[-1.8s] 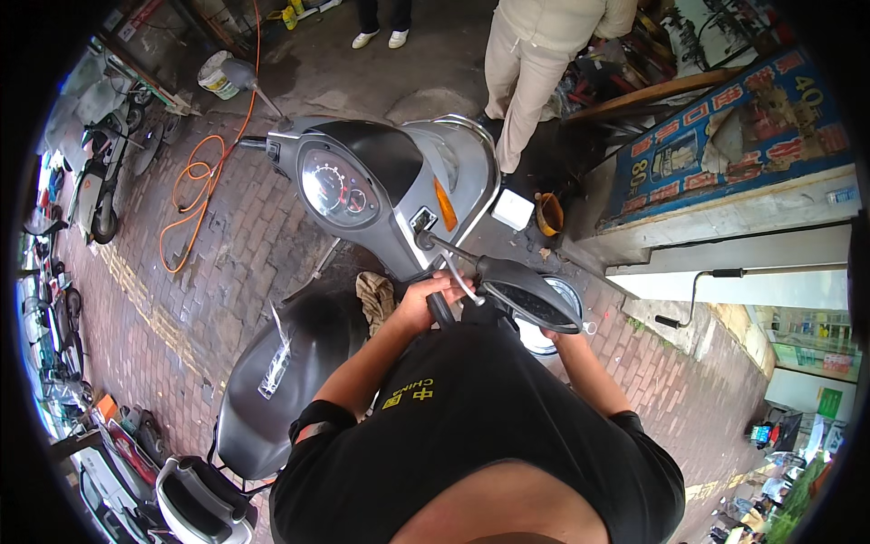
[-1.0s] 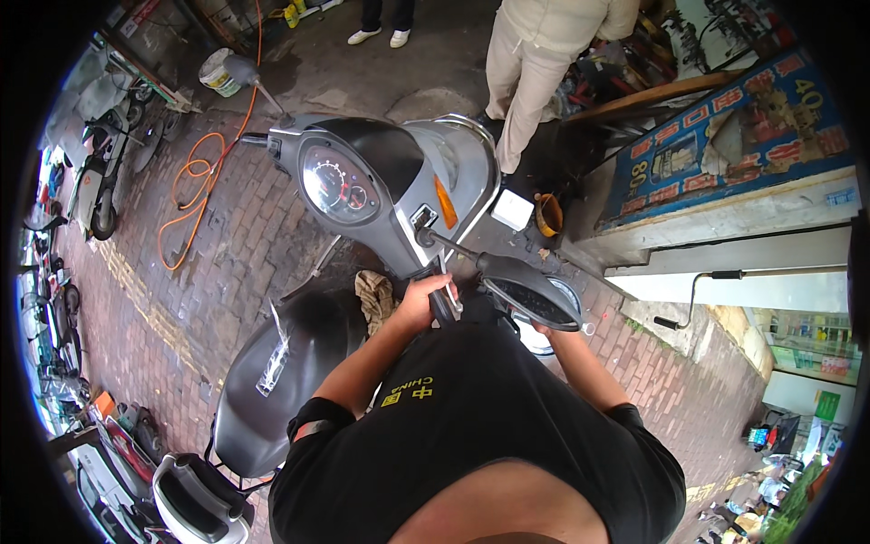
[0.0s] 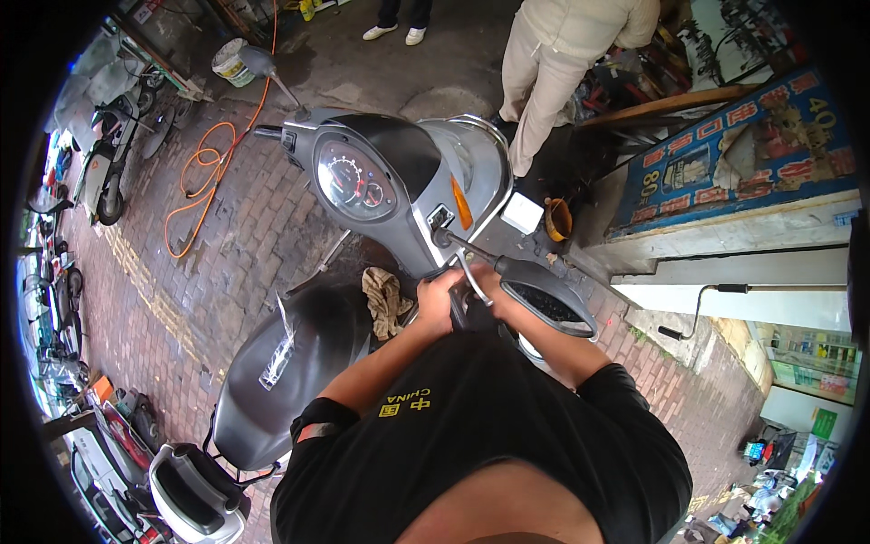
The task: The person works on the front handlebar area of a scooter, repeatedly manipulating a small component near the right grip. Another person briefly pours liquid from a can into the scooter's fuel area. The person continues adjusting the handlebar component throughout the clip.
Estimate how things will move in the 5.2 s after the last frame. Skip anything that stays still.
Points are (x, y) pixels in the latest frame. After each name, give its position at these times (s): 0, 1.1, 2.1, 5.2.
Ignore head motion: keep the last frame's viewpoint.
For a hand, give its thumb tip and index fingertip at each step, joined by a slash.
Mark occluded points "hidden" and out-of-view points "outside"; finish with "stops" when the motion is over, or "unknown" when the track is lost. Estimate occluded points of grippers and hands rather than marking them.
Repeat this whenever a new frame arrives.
silver scooter brake lever: (472, 279) (472, 268) (462, 275) (484, 261)
right hand: (467, 271)/(459, 276) (480, 271)/(478, 268) (462, 299)/(467, 282) (460, 300)/(476, 257)

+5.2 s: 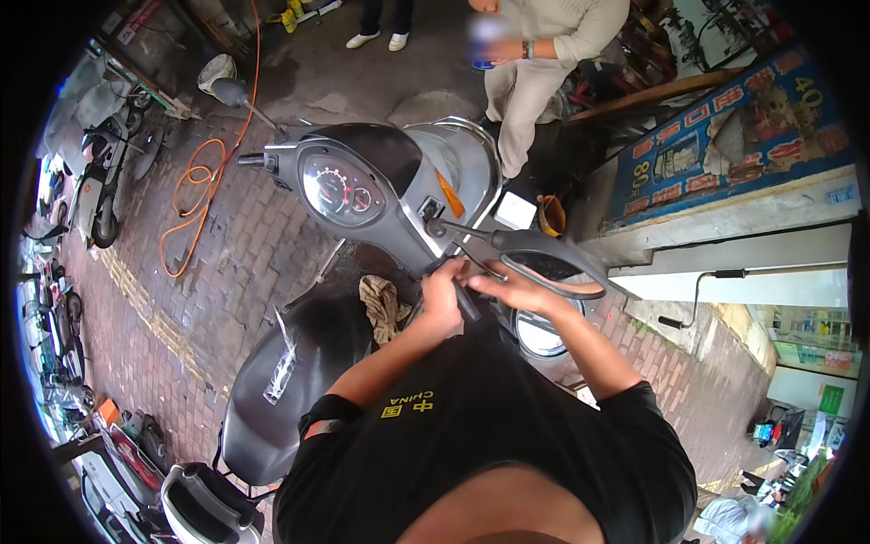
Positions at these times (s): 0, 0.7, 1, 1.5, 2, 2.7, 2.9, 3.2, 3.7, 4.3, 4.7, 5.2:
silver scooter brake lever: (478, 264) (471, 255) (467, 255) (458, 255) (460, 260) (478, 259) (469, 255) (475, 258) stops
left hand: (456, 261)/(464, 263) (462, 262)/(468, 261) (473, 273)/(474, 265) (459, 261)/(466, 262) (459, 267)/(464, 263) (462, 265)/(465, 261) (458, 262)/(463, 258) stops
right hand: (456, 304)/(470, 260) (456, 307)/(472, 256) (459, 302)/(479, 247) (445, 318)/(462, 263) (452, 308)/(469, 271) (466, 288)/(478, 252) (457, 299)/(478, 253) (458, 304)/(483, 251) (465, 286)/(469, 260) (474, 285)/(483, 253) (468, 292)/(477, 252) (487, 274)/(486, 245)

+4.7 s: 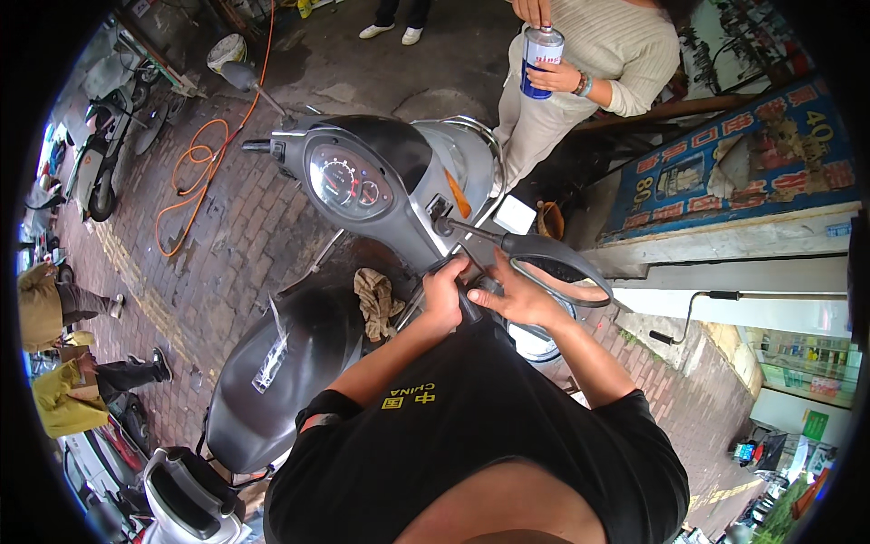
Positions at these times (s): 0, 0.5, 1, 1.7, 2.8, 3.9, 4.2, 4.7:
right hand: (469, 296)/(479, 256) (489, 280)/(490, 250) (468, 304)/(478, 262) (473, 297)/(478, 265) (484, 278)/(489, 245) (465, 281)/(465, 266) (459, 300)/(471, 271) (465, 290)/(471, 252)

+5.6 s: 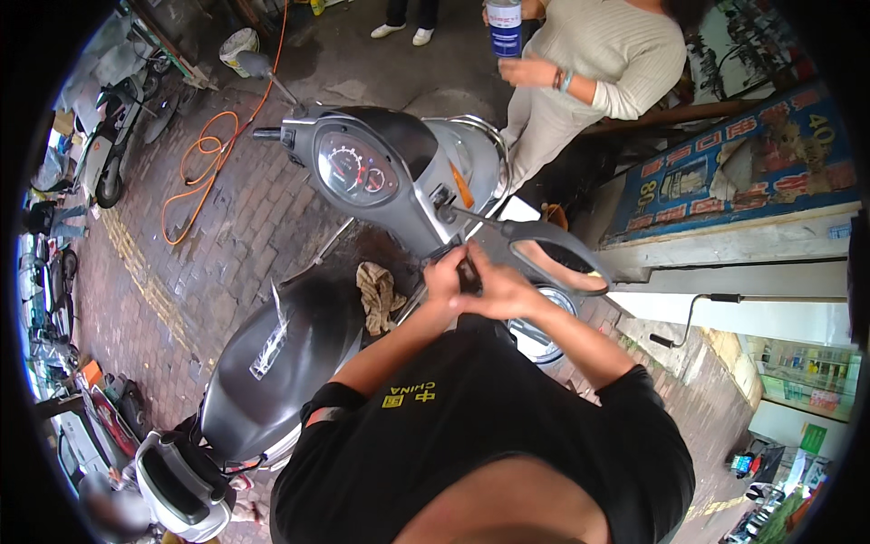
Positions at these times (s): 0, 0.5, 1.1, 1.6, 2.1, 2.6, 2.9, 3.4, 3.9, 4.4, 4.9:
silver scooter brake lever: (465, 250) (471, 255) (464, 251) (463, 246) (464, 246) (482, 253) (477, 247) (466, 242) (463, 248) (476, 255) (488, 258)
right hand: (456, 299)/(475, 249) (462, 285)/(470, 244) (456, 300)/(475, 252) (451, 302)/(470, 253) (457, 297)/(471, 259) (460, 296)/(476, 247) (469, 276)/(475, 237) (459, 296)/(477, 247) (456, 302)/(473, 257) (471, 287)/(470, 269) (481, 271)/(472, 251)

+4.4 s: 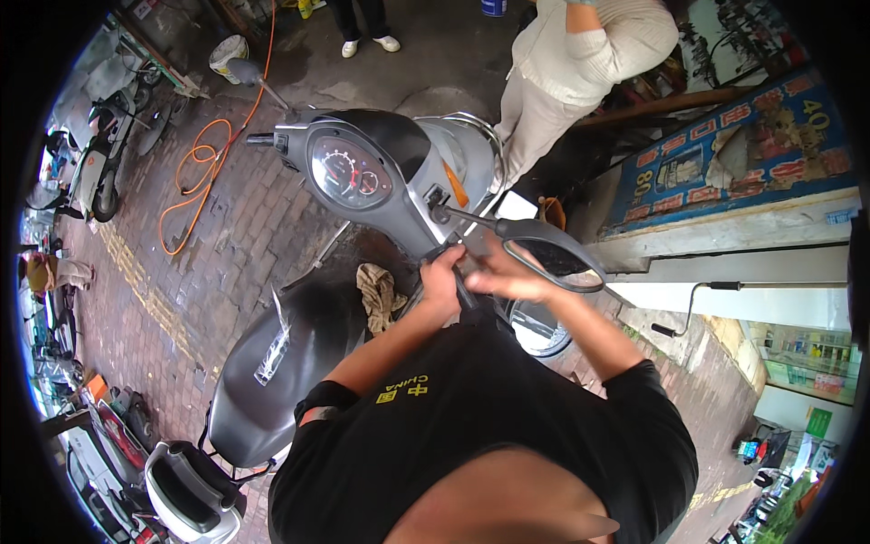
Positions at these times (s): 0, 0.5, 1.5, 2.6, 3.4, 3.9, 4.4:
silver scooter brake lever: (472, 254) (483, 257) (481, 255) (479, 258) (478, 257) (464, 273) (477, 256)
right hand: (468, 287)/(467, 269) (477, 270)/(467, 251) (479, 272)/(470, 249) (493, 282)/(490, 261) (509, 285)/(496, 256) (541, 293)/(534, 269) (527, 293)/(526, 276)

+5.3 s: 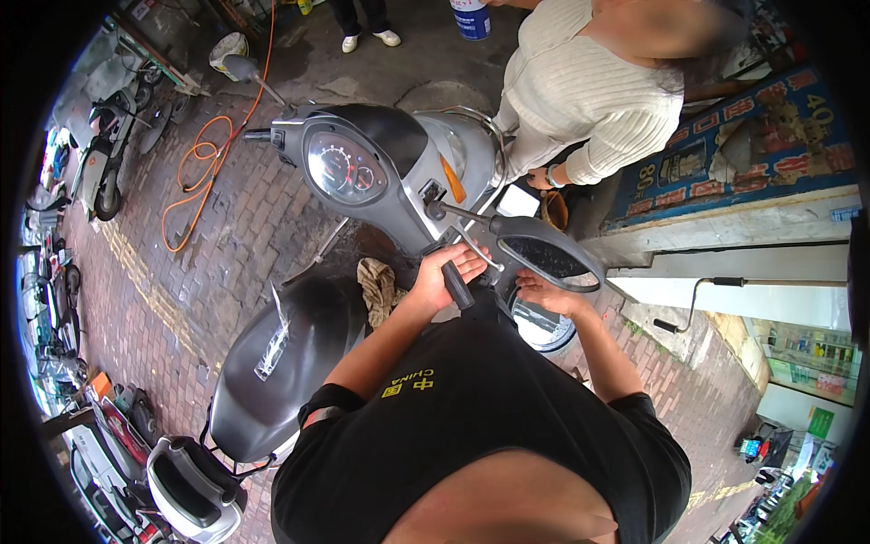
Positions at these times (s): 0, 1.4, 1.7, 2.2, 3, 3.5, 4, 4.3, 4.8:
silver scooter brake lever: (477, 250) (476, 249) (474, 247) (464, 266) (468, 265) (477, 252) (476, 252) (475, 250) (461, 268)

